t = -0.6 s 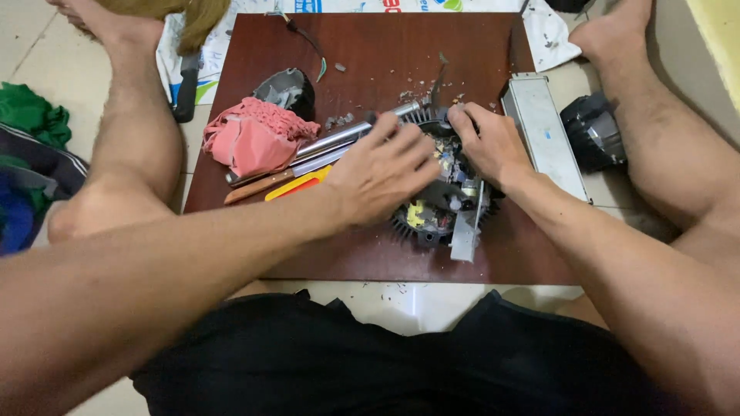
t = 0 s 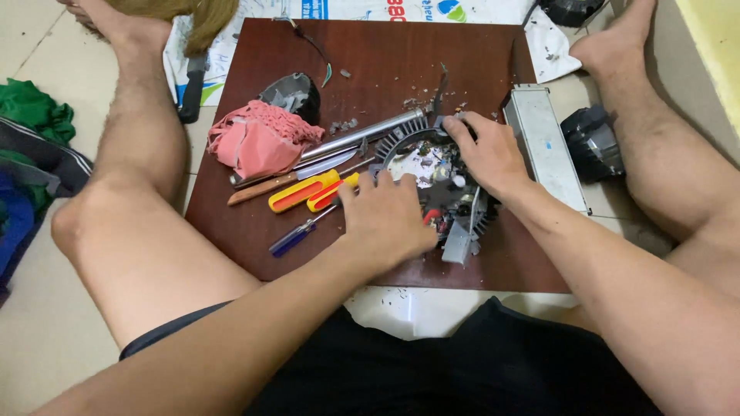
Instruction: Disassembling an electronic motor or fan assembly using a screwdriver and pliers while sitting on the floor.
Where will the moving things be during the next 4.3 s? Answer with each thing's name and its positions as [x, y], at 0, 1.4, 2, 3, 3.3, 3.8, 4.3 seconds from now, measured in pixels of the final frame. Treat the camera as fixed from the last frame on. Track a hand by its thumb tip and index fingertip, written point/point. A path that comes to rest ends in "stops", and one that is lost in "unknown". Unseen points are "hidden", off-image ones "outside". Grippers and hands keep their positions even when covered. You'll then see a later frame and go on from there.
red and black pliers: [431, 216] [382, 198] [333, 182] stops
left hand: [432, 233]/[403, 192] [380, 214]/[378, 229] [337, 191]/[326, 193] [448, 197]/[438, 187] [454, 203]/[452, 198] [446, 204]/[438, 189] [439, 206]/[446, 199]
right hand: [452, 115]/[454, 124] [456, 202]/[477, 135] [461, 181]/[477, 130] [469, 165]/[487, 128] stops

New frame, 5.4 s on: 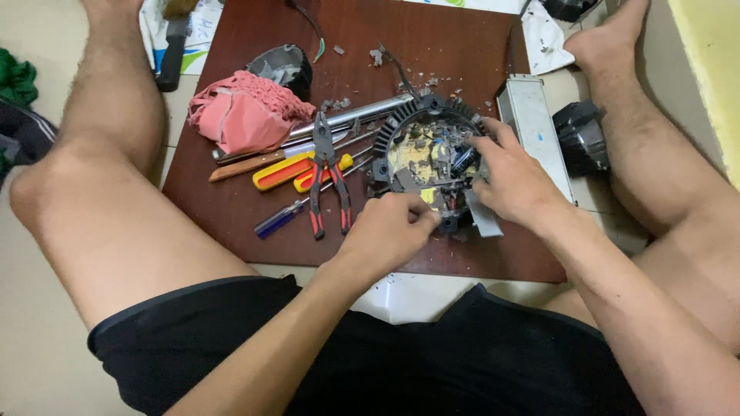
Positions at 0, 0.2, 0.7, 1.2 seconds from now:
left hand: [431, 219]/[431, 218] [399, 204]/[401, 201] [325, 251]/[309, 207] [298, 234]/[294, 218]
right hand: [480, 185]/[471, 141] [462, 193]/[470, 163] [461, 201]/[456, 182] [462, 190]/[464, 177]

